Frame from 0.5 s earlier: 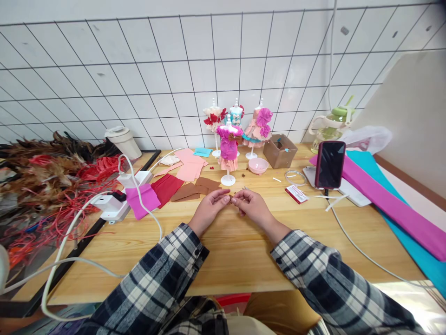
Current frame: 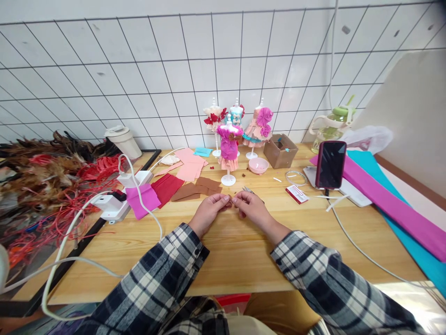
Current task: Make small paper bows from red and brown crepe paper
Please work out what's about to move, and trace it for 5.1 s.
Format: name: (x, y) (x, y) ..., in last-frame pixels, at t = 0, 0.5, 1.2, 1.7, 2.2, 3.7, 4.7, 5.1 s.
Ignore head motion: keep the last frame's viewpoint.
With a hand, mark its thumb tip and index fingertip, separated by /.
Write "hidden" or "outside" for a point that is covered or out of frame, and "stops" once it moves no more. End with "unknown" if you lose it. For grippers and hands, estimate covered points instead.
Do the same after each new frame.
left hand: (230, 198)/(231, 202) (235, 203)/(235, 201) (236, 206)/(232, 207) (231, 201)/(230, 199) (232, 202)/(229, 202) (234, 202)/(230, 203) stops

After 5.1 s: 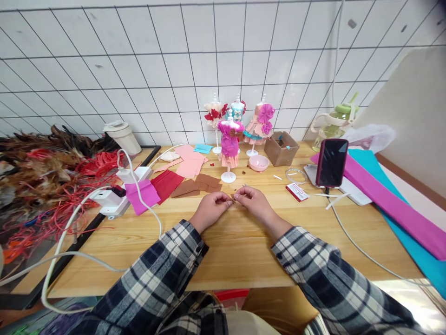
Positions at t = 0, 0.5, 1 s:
right hand: (234, 196)/(236, 198) (244, 192)/(242, 190) (293, 187)/(291, 183)

